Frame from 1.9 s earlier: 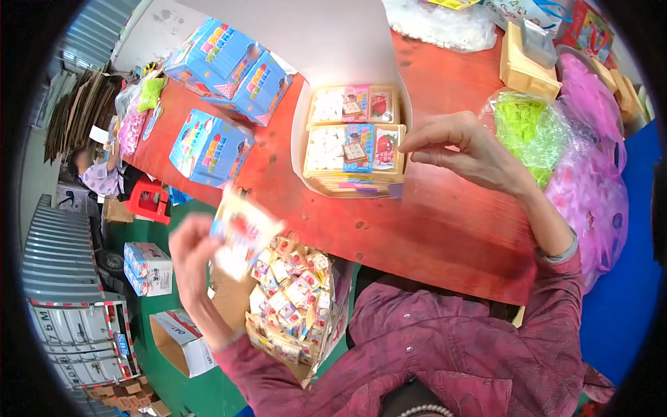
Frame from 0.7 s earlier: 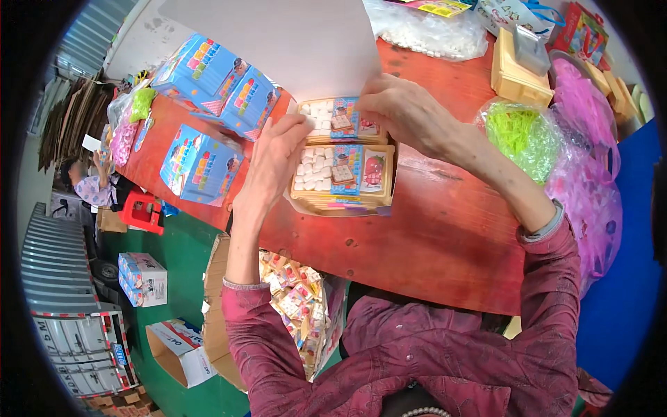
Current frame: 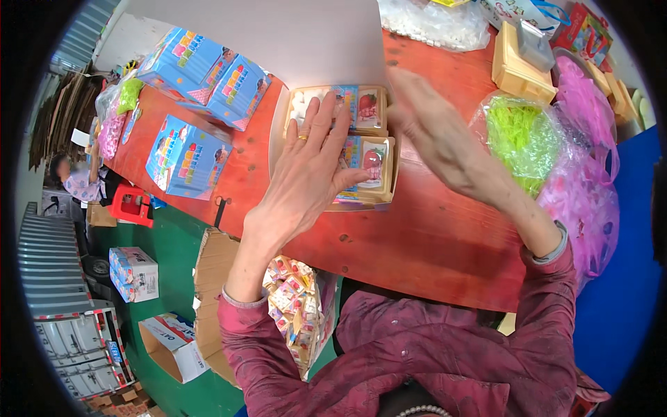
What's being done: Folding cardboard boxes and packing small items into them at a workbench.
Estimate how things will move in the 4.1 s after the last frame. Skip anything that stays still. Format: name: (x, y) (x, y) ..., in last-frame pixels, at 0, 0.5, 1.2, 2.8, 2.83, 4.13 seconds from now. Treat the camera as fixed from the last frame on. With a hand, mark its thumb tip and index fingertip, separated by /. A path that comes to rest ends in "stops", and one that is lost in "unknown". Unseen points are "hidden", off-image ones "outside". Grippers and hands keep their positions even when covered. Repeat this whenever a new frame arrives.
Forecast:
blue cardboard display box: (336, 146) (336, 146) (340, 150) (338, 145) (338, 145) (350, 154)
marshmallow snack packet: (340, 108) (335, 109) (335, 109) (346, 112) (348, 115) (360, 121)
left hand: (357, 173)/(345, 104) (234, 118)/(256, 93) (295, 152)/(278, 106) (388, 186)/(379, 186) (382, 192)/(374, 192) (360, 178)/(359, 174)
right hand: (378, 134)/(381, 89) (413, 119)/(405, 93) (370, 126)/(373, 79) (416, 111)/(397, 108) (419, 120)/(403, 119) (399, 148)/(400, 141)

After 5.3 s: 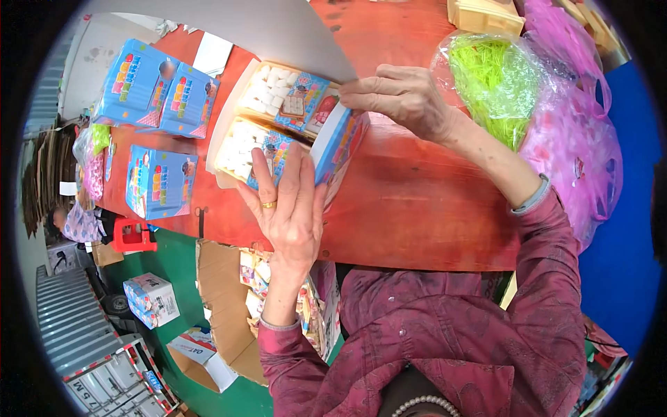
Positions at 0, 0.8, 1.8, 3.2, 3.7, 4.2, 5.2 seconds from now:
blue cardboard display box: (290, 133) (285, 129) (305, 123) (329, 130) (330, 126) (329, 126) (334, 122)
marshmallow snack packet: (291, 98) (288, 90) (284, 82) (292, 103) (293, 103) (291, 106) (299, 100)
left hand: (317, 187)/(306, 160) (326, 197)/(323, 179) (251, 153)/(263, 129) (311, 153)/(305, 156) (311, 157)/(308, 157) (310, 163)/(305, 146) (318, 169)/(307, 132)
right hand: (370, 104)/(348, 99) (374, 82)/(351, 75) (330, 149)/(300, 106) (355, 170)/(365, 167) (352, 170)/(374, 167) (359, 162)/(375, 161) (377, 168)/(356, 140)

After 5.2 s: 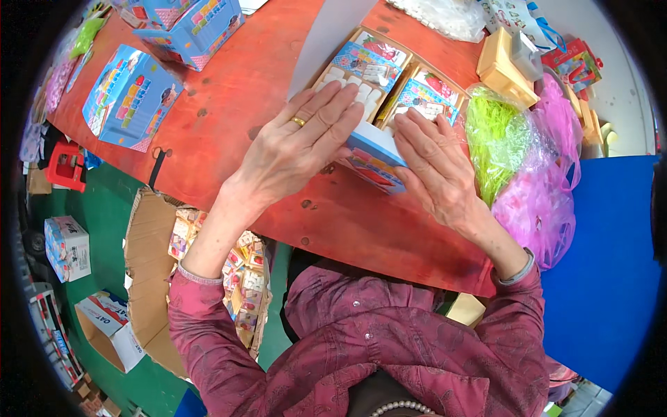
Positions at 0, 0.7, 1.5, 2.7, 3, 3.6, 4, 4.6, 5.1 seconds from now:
blue cardboard display box: (386, 109) (385, 105) (386, 105) (366, 101) (368, 98) (347, 106) (361, 109) (351, 114) (341, 113)
marshmallow snack packet: (362, 73) (360, 71) (364, 72) (350, 47) (355, 45) (347, 54) (363, 65) hidden hidden
left hand: (342, 148)/(359, 106) (336, 147)/(345, 105) (389, 130)/(401, 79) (373, 98)/(383, 61) (372, 97)/(384, 61) (364, 114)/(388, 80) (334, 81)/(339, 52) (298, 90)/(301, 69) (257, 67)/(274, 58)
right hand: (403, 168)/(399, 135) (417, 176)/(413, 145) (401, 183)/(401, 154) (381, 176)/(387, 131) (436, 120)/(421, 78) (385, 178)/(401, 118) (386, 36)/(374, 22) (382, 46)/(366, 40) (379, 51)/(366, 41)

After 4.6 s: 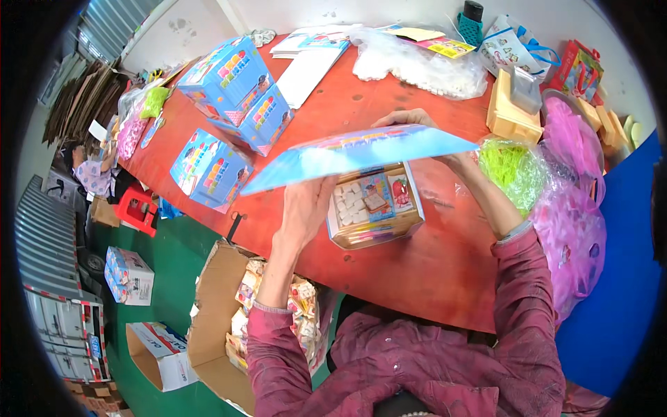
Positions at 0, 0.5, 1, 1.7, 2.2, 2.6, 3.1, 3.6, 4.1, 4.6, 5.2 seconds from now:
blue cardboard display box: (370, 190) (364, 190) (369, 199) (376, 200) (370, 202) (368, 198) (366, 200) (364, 204) (368, 224) (368, 216) (369, 214)
left hand: (330, 177)/(331, 161) (301, 163)/(313, 154) (314, 162)/(309, 146) (346, 176)/(327, 143) (396, 255)/(380, 191) (393, 258)/(383, 193) (392, 259)/(377, 202) (349, 261)/(317, 224) (317, 202)/(290, 160) (321, 203)/(284, 167) (330, 223)/(294, 190)
right hand: (385, 133)/(374, 131) (385, 137)/(375, 131) (388, 133)/(374, 135) (382, 145)/(370, 135) (379, 171)/(374, 137) (389, 222)/(388, 172) (405, 266)/(393, 190) (411, 248)/(390, 193) (398, 240)/(388, 159) (405, 209)/(387, 160) (409, 206)/(397, 175)

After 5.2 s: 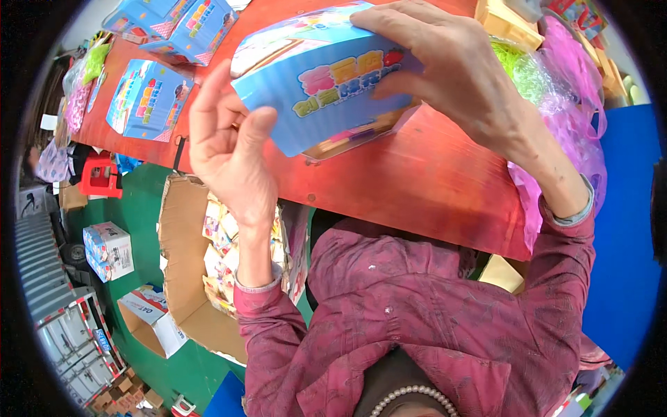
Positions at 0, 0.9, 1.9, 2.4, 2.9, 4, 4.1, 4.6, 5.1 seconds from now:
blue cardboard display box: (328, 83) (320, 86) (322, 72) (332, 70) stops
left hand: (272, 105)/(219, 71) (314, 151)/(289, 134) (315, 147)/(269, 102) (315, 143)/(266, 99) (306, 147)/(271, 103) (291, 153)/(269, 107) (291, 153)/(269, 109) (291, 153)/(262, 110) unknown
right hand: (389, 74)/(368, 17) (357, 46)/(353, 12) (376, 129)/(364, 58) (390, 129)/(371, 57) (382, 128)/(369, 58) (389, 128)/(369, 68) (394, 124)/(369, 69) (399, 122)/(385, 68) (401, 119)/(383, 76)

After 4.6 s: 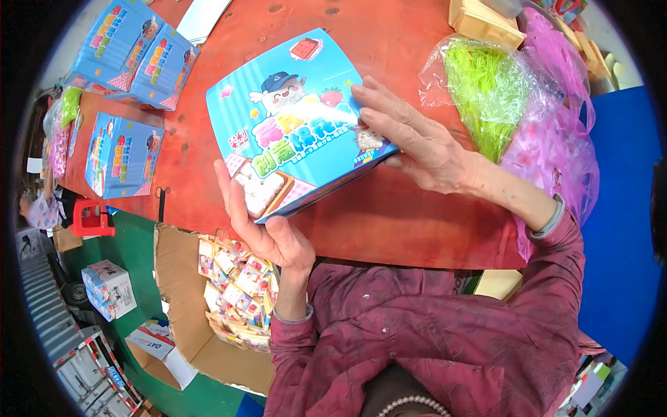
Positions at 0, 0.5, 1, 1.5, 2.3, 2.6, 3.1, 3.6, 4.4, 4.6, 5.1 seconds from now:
blue cardboard display box: (297, 123) (295, 121) (290, 122) (289, 120) (286, 120) (289, 120) (288, 117) (284, 115) (255, 109) (257, 113) (221, 90)
right hand: (379, 163)/(357, 113) (380, 165)/(355, 121) (378, 161)/(356, 122) (372, 171)/(350, 147) (371, 164)/(351, 145) (370, 163)/(351, 143) (359, 172)/(346, 145) (353, 171)/(343, 146) (318, 188)/(319, 115) (318, 186)/(315, 112) (252, 132)/(241, 76)

